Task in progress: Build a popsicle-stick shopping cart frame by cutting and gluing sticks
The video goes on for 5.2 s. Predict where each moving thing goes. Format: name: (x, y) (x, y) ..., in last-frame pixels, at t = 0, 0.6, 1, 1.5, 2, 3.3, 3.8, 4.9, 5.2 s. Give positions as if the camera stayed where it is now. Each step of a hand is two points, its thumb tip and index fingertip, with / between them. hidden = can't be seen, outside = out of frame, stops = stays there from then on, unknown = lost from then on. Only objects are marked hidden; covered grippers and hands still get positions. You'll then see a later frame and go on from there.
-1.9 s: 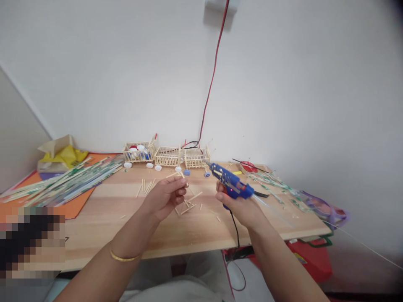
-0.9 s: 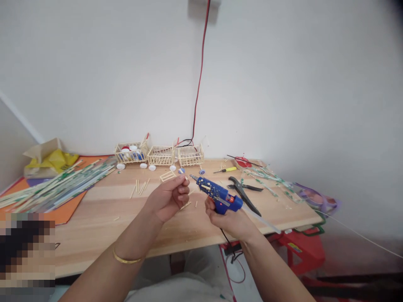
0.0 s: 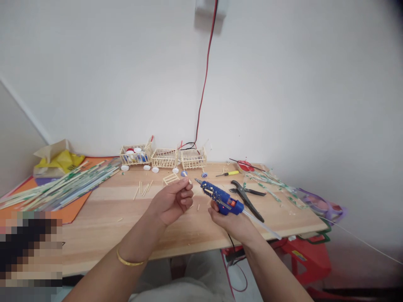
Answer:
blue hot glue gun: (222, 199) (217, 207) stops
short wooden stick: (189, 181) (188, 178) (201, 190) (197, 197) (173, 184) stops
left hand: (190, 181)/(186, 186) (193, 185)/(184, 192) (205, 197)/(191, 203) (193, 191)/(188, 200) (172, 188)/(169, 190) (175, 190)/(172, 189) (175, 189)/(173, 188) (176, 188)/(175, 188) (176, 189)/(176, 188)
right hand: (211, 208)/(218, 211) (229, 208)/(235, 203) (214, 193)/(208, 193) (203, 193)/(203, 197) (178, 179)/(181, 183) (176, 182)/(179, 184) (176, 181)/(179, 184) (178, 183)/(181, 185) (179, 183)/(181, 185)

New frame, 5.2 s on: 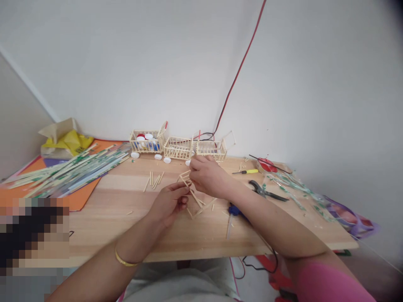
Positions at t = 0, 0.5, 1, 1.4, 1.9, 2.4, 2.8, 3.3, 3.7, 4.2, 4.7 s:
left hand: (193, 189)/(192, 186) (195, 182)/(190, 185) (198, 183)/(192, 186) (195, 186)/(190, 186) (194, 186)/(190, 187) (194, 185)/(190, 188) (195, 187)/(191, 187) (194, 183)/(191, 187) (187, 183)/(187, 188) (185, 187)/(184, 189) (183, 182)/(184, 188)
right hand: (195, 181)/(197, 183) (195, 181)/(196, 182) (196, 182)/(196, 182) (198, 184)/(194, 180) (202, 185)/(201, 185) stops

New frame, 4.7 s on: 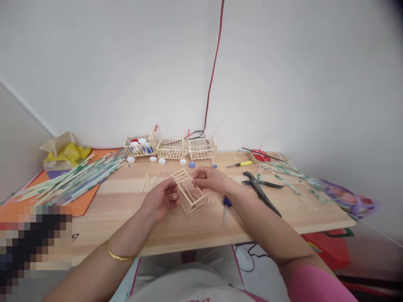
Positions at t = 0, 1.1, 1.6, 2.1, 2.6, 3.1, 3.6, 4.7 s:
left hand: (175, 180)/(176, 184) (173, 181)/(175, 186) (175, 183)/(176, 186) (176, 186)/(176, 187) (173, 186)/(175, 187) (158, 172)/(158, 181) (157, 161)/(157, 176) (176, 175)/(175, 177)
right hand: (193, 183)/(196, 182) (184, 180)/(183, 181) (185, 180)/(183, 182) (184, 181)/(183, 182) (191, 175)/(188, 175) (192, 171)/(191, 178) (187, 166)/(192, 173) (192, 169)/(194, 172)

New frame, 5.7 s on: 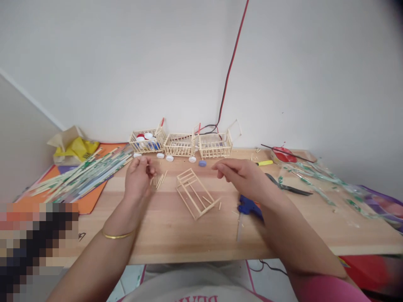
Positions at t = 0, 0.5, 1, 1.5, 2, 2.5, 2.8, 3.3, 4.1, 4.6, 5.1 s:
black cutting pliers: (282, 186) (282, 186) (282, 186) (283, 191) (274, 191) (284, 232) (241, 247) (236, 252) (236, 252) (238, 255) (252, 257)
short wooden stick: hidden hidden hidden (169, 192) (171, 211) (188, 223) (203, 240) (208, 253) (209, 241) (224, 249) (239, 246)
left hand: (147, 156)/(150, 160) (167, 176)/(166, 178) (160, 165)/(160, 162) (173, 190)/(170, 187) (174, 213)/(174, 202) (194, 227)/(186, 226) (209, 242)/(205, 242) (213, 257)/(221, 260) (213, 251)/(214, 255) (226, 256)/(225, 268) (244, 254)/(244, 261)
right hand: (220, 166)/(214, 174) (252, 200)/(241, 196) (286, 223)/(285, 225) (286, 204)/(295, 189) (282, 204)/(283, 189) (272, 253)/(267, 224) (240, 271)/(240, 235) (243, 282)/(239, 243) (241, 283)/(243, 265) (237, 280)/(245, 279) (253, 281)/(262, 282)

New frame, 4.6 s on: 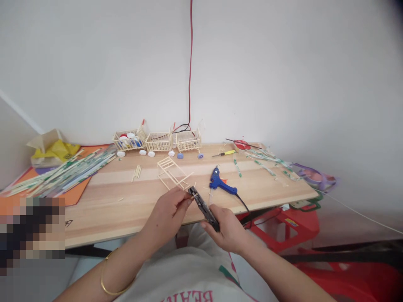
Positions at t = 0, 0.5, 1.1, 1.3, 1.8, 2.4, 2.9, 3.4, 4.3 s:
black cutting pliers: (204, 208) (214, 210) (203, 165) (201, 163) (228, 166) stops
short wooden stick: (190, 196) (203, 198) (193, 158) (190, 156) (176, 153) (172, 156) (168, 168) (168, 168) (171, 166)
left hand: (190, 199)/(191, 208) (205, 201)/(207, 208) (193, 159)/(195, 163) (191, 157)/(193, 160) (178, 158)/(179, 155) (170, 159)/(170, 160) (165, 170)/(162, 179) (167, 168)/(164, 178) (168, 169)/(165, 176)
right hand: (203, 223)/(209, 223) (216, 225)/(222, 225) (205, 175)/(212, 176) (204, 171)/(211, 173) (226, 173)/(235, 167) (176, 155)/(172, 157) (176, 164)/(175, 166) (175, 165)/(174, 169) (180, 163)/(176, 165)

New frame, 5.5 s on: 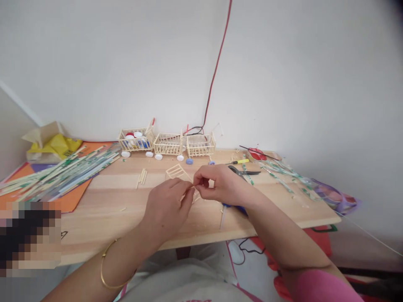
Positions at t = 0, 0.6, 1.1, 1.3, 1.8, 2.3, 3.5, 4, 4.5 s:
blue hot glue gun: (228, 204) (228, 204) (228, 204) (228, 204) (228, 204) (228, 232) (228, 187) (231, 190) (231, 190)
black cutting pliers: (240, 174) (240, 174) (240, 174) (242, 178) (253, 171) (254, 213) (236, 190) (225, 202) (219, 211)
short wooden stick: (193, 186) (221, 216) (219, 203) (219, 202) (223, 203) (229, 219) hidden (199, 207) (198, 204)
left hand: (193, 191)/(195, 191) (221, 217)/(223, 224) (220, 203)/(219, 205) (221, 203)/(219, 204) (224, 205)/(223, 204) (233, 231)/(231, 239) (201, 210)/(206, 211) (200, 209)/(201, 211) (199, 207)/(199, 208)
right hand: (203, 188)/(200, 191) (257, 185)/(257, 186) (251, 193)/(248, 172) (252, 191)/(251, 178) (254, 186)/(256, 179) (254, 241)/(256, 225) (232, 208)/(232, 202) (224, 224)/(219, 208) (223, 230)/(220, 208)

